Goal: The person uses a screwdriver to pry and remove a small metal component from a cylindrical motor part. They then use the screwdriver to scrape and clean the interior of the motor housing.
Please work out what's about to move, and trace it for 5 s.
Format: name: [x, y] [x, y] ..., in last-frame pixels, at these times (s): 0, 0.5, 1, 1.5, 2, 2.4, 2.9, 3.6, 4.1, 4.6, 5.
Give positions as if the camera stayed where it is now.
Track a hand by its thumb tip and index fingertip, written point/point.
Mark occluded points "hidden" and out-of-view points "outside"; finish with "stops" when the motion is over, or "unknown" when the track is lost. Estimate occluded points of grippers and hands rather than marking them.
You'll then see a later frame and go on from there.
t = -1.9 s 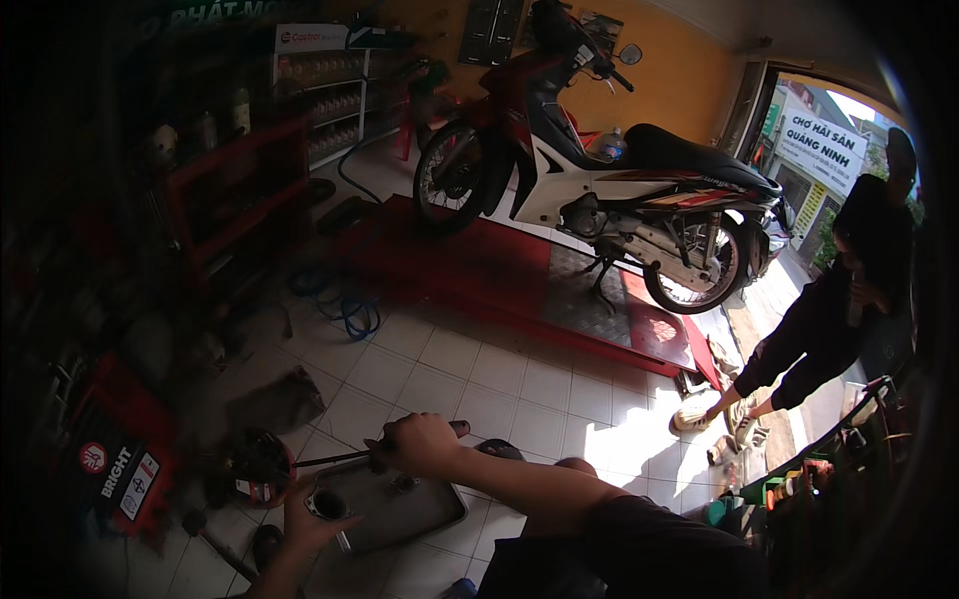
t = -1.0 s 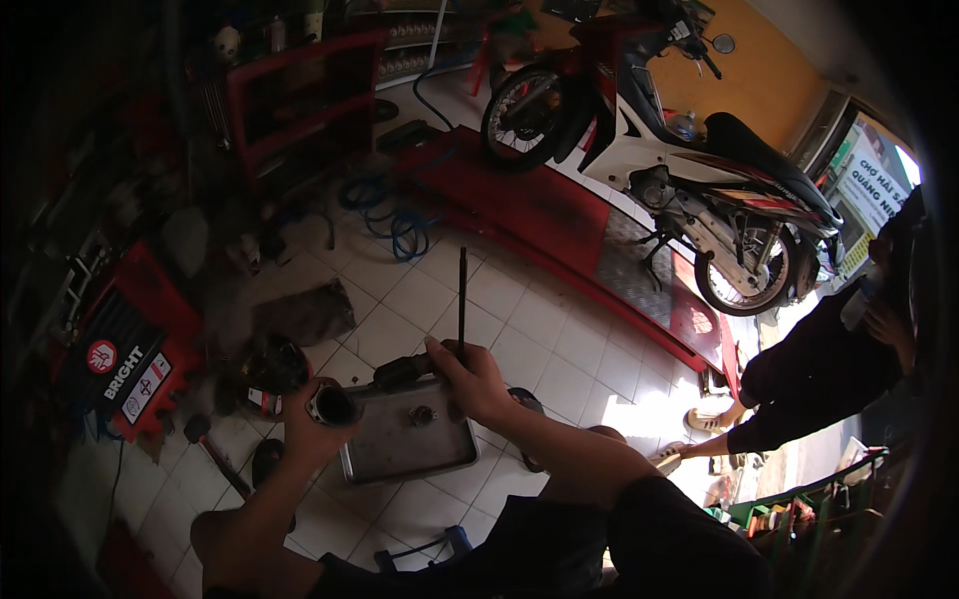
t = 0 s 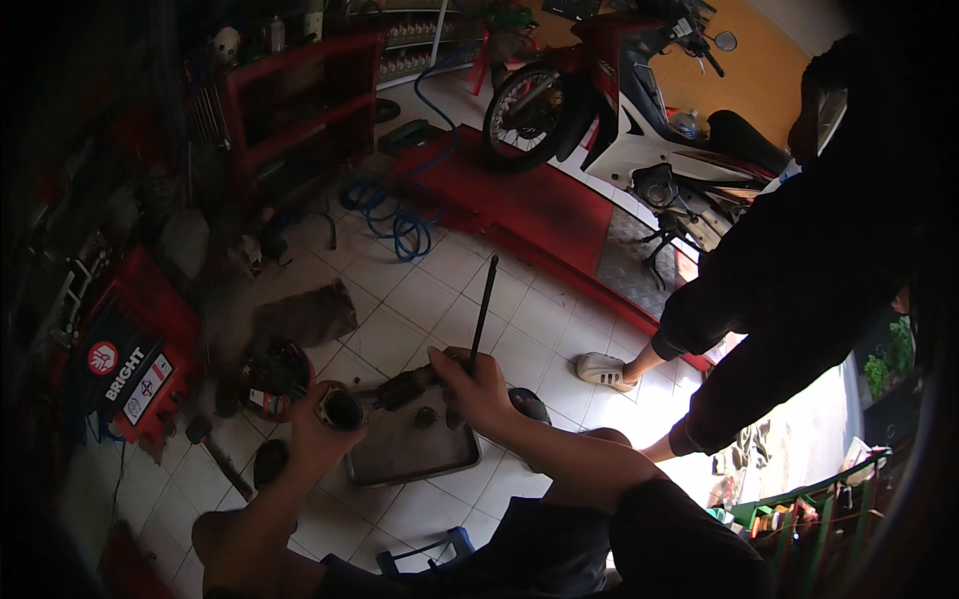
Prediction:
long red-handled screwdriver: [475, 350] [464, 434] [416, 454] [399, 452] [454, 347] [448, 349] [452, 402] [416, 404] [431, 375] [465, 348] [431, 388]
cylindrical metal motor housing: [342, 410] [348, 410] [367, 421] [372, 424] [332, 412] [312, 414] [274, 405] [260, 412] [288, 411] [331, 403] [365, 433]
motor armature with shaft: [405, 388] [387, 413] [373, 419] [378, 419] [320, 396] hidden hidden hidden hidden [337, 397] [370, 434]
metal motor end cap: [426, 418] [426, 418] [426, 418] [426, 418] [426, 418] [426, 418] [426, 418] [415, 415] [423, 384] [409, 367] [441, 398]
left hand: [367, 422]/[352, 397] [370, 423]/[357, 394] [388, 435]/[375, 406] [391, 438]/[380, 411] [352, 406]/[344, 389] [328, 391]/[320, 380] [282, 374]/[276, 370] [261, 380]/[262, 379] [298, 385]/[298, 384] [358, 419]/[343, 390] [391, 459]/[381, 418]
right hand: [434, 347]/[436, 373] [414, 400]/[427, 393] [393, 420]/[405, 408] [388, 434]/[394, 406] [427, 351]/[423, 369] [426, 353]/[424, 366] [446, 426]/[460, 415] [418, 423]/[426, 402] [412, 397]/[422, 385] [427, 358]/[420, 353] [424, 416]/[443, 400]

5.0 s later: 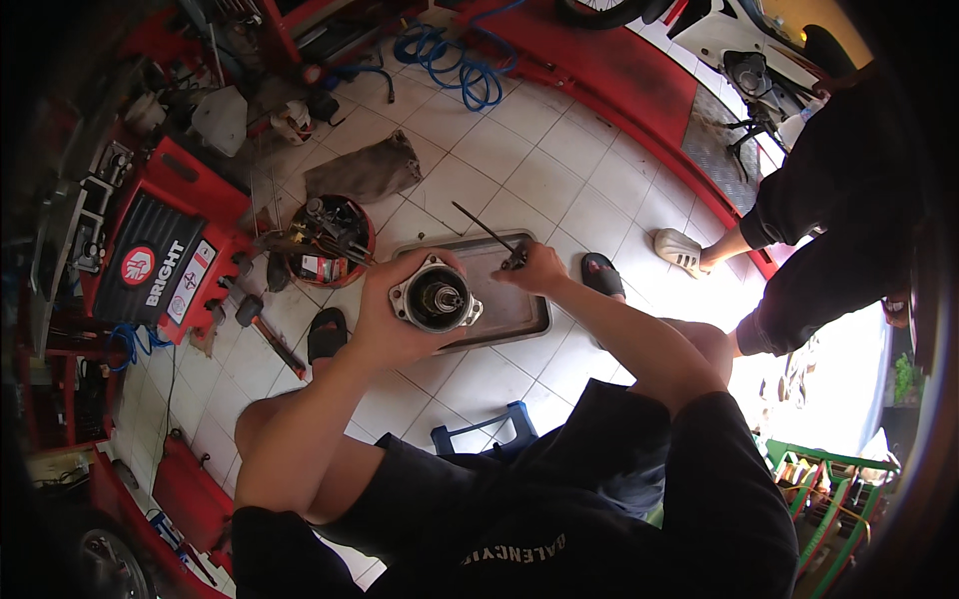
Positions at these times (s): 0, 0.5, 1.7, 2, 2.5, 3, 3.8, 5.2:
long red-handled screwdriver: [506, 246] [514, 297] [437, 335] [449, 366] [442, 367] [512, 181] [509, 293] [598, 267]
cylindrical metal motor housing: [436, 297] [416, 295] [424, 295] [417, 308] [410, 310] [369, 281] [347, 288] [445, 304]
motor armature with shaft: [442, 298] [421, 295] [434, 296] [427, 311] [418, 312] [363, 280] hidden [459, 298]
metal motor end cap: [517, 258] hidden [552, 304] [552, 304] [552, 304] [552, 304] [511, 308] [514, 263]
left hand: [467, 328]/[457, 277] [453, 330]/[440, 272] [458, 309]/[446, 270] [451, 329]/[442, 286] [436, 324]/[437, 278] [416, 301]/[400, 253] [354, 249]/[353, 247] [461, 327]/[442, 292]
right hand: [498, 277]/[519, 260] [522, 314]/[532, 303] [456, 306]/[460, 285] [450, 337]/[466, 317] [463, 341]/[461, 319] [486, 193]/[491, 228] [516, 321]/[526, 295] [524, 299]/[506, 231]

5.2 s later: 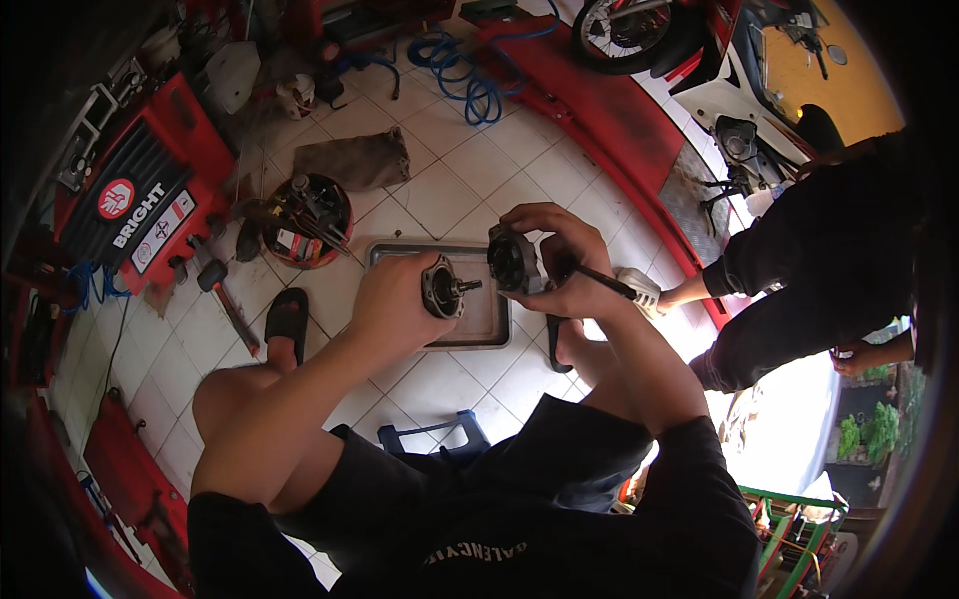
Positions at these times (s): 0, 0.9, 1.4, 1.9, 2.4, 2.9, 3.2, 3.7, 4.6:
long red-handled screwdriver: [592, 276] [525, 337] [515, 320] [503, 308] [501, 335] [516, 283] [495, 269] [487, 275] [502, 283]
cylindrical metal motor housing: [436, 291] [439, 297] [440, 295] [445, 308] [447, 307] [453, 306] [449, 307] [453, 301] [449, 295]
metal motor end cap: [512, 262] [477, 297] [474, 292] [470, 308] [468, 308] [471, 304] [469, 312] [470, 301] [471, 291]
left hand: [448, 315]/[435, 279] [445, 314]/[436, 283] [461, 313]/[442, 280] [458, 325]/[444, 293] [468, 332]/[444, 293] [441, 320]/[444, 286] [438, 307]/[447, 275] [445, 316]/[452, 274] [451, 314]/[446, 265]
right hand: [518, 296]/[516, 228] [499, 312]/[474, 278] [486, 323]/[480, 261] [464, 347]/[476, 286] [465, 344]/[474, 281] [461, 328]/[483, 300] [472, 266]/[470, 314] [479, 264]/[471, 322] [458, 334]/[477, 285]

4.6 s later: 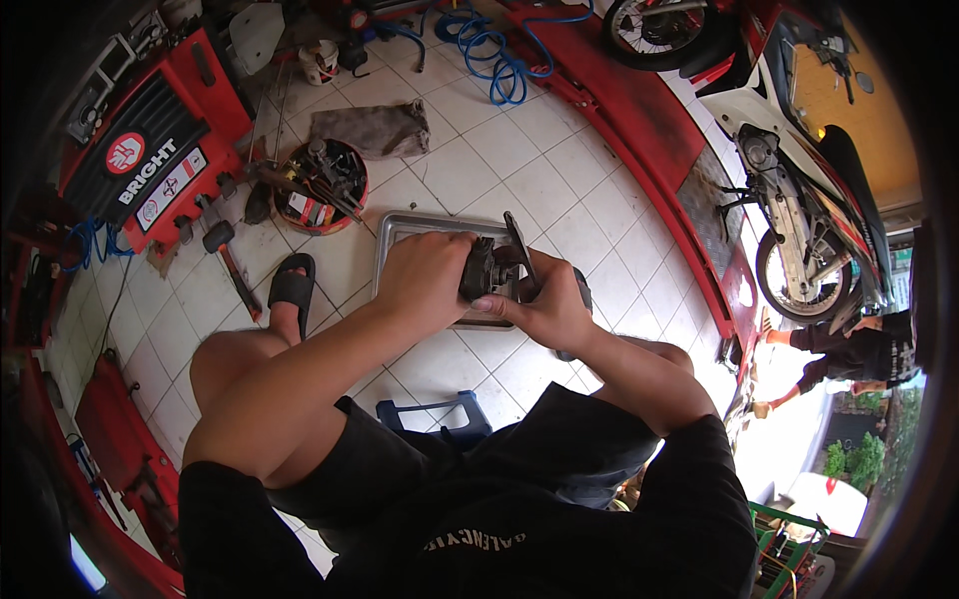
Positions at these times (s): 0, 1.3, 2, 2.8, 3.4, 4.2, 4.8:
long red-handled screwdriver: [526, 262] [557, 220] [476, 277] [536, 274] [492, 259] [555, 212] [509, 234]
cylindrical metal motor housing: [469, 270] [418, 233] [397, 187] [412, 196] [417, 211] [411, 180] [384, 221]
metal motor end cap: [491, 268] [410, 188] [403, 170] [427, 203] [432, 214] [403, 145] [383, 176]
left hand: [470, 289]/[468, 239] [451, 210]/[440, 198] [440, 196]/[421, 165] [436, 207]/[434, 167] [439, 229]/[437, 188] [361, 138]/[415, 143] [351, 155]/[395, 173]
right hand: [477, 311]/[499, 262] [540, 217]/[529, 212] [477, 320]/[467, 331] [513, 312]/[489, 307] [493, 303]/[481, 305] [555, 230]/[526, 255] [502, 260]/[495, 257]

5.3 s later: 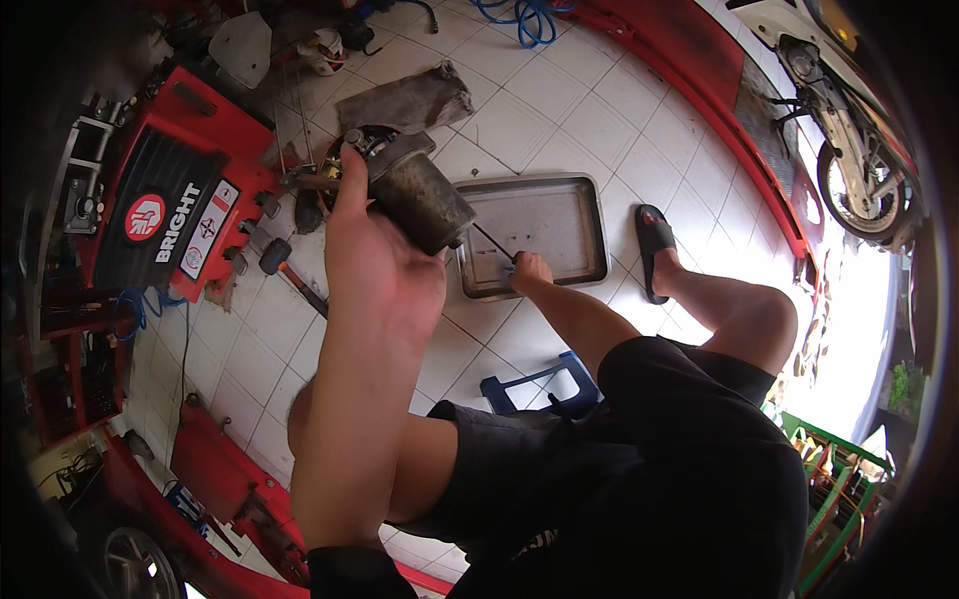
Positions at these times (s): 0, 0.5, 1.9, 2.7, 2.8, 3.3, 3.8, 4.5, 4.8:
long red-handled screwdriver: [505, 253] [506, 238] [628, 177] [623, 183] [624, 183] [680, 192] [707, 193] [708, 199] [715, 203]
cylindrical metal motor housing: [423, 202] [374, 199] [552, 252] [555, 258] [556, 257] [563, 239] [541, 205] [556, 245] [554, 247]
metal motor end cap: [390, 154] [344, 149] [539, 206] [533, 204] [534, 204] [550, 188] [566, 184] [588, 230] [586, 234]
small metal screw: hidden hidden hidden hidden hidden [620, 205] [647, 197] [646, 217] [641, 233]
left hand: [345, 153]/[399, 146] [292, 150]/[370, 151] [524, 188]/[550, 188] [544, 199]/[557, 195] [545, 198]/[557, 199] [544, 183]/[565, 184] [591, 211]/[537, 156] [603, 267]/[560, 202] [603, 277]/[562, 208]
right hand: [519, 269]/[518, 266] [518, 261]/[520, 256] [580, 242]/[584, 227] [591, 252]/[594, 226] [592, 250]/[596, 228] [633, 237]/[634, 221] [653, 220]/[653, 214] [654, 239]/[651, 222] [655, 252]/[646, 239]

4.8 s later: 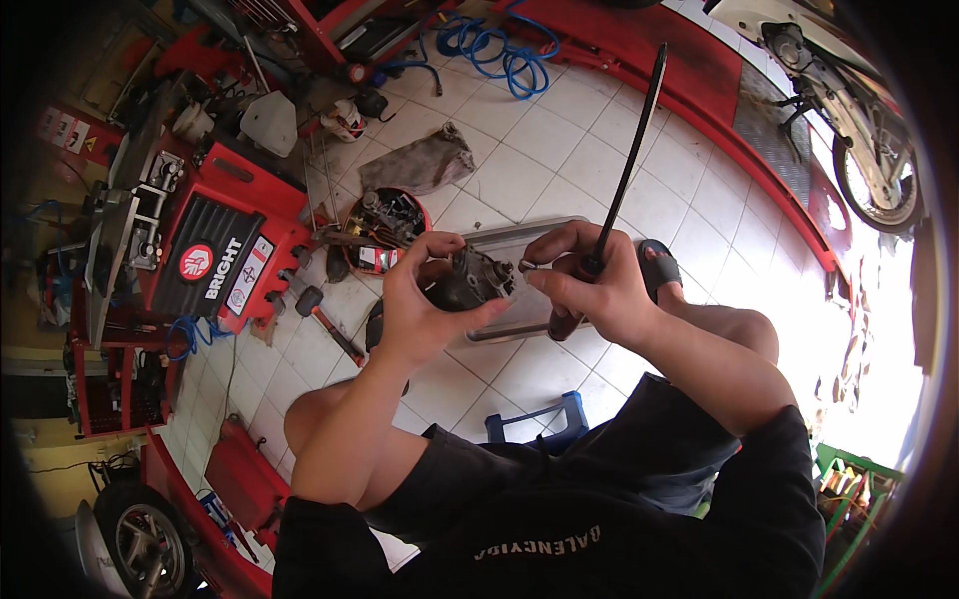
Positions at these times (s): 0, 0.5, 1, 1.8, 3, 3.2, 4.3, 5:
long red-handled screwdriver: [608, 225] [590, 232] [593, 217] [546, 245] [573, 192] [570, 203] [560, 236] [565, 215]
cylindrical metal motor housing: [454, 288] [455, 285] [470, 290] [479, 304] [483, 262] [471, 270] [448, 290] [444, 287]
metal motor end cap: [484, 274] [486, 272] [494, 270] [505, 296] [446, 237] [446, 230] [463, 253] [455, 256]
small metal screw: [526, 267] [520, 287] [522, 284] hidden hidden hidden hidden hidden
left hand: [501, 310]/[464, 255] [497, 297]/[467, 249] [509, 288]/[481, 253] [516, 331]/[486, 278] [436, 246]/[442, 223] [410, 232]/[455, 225] [435, 241]/[478, 245] [426, 245]/[463, 261]
right hand: [536, 282]/[538, 271] [535, 303]/[536, 285] [574, 245]/[549, 260] [516, 338]/[508, 269] [562, 234]/[548, 217] [567, 250]/[551, 246] [577, 258]/[560, 262] [569, 253]/[545, 234]

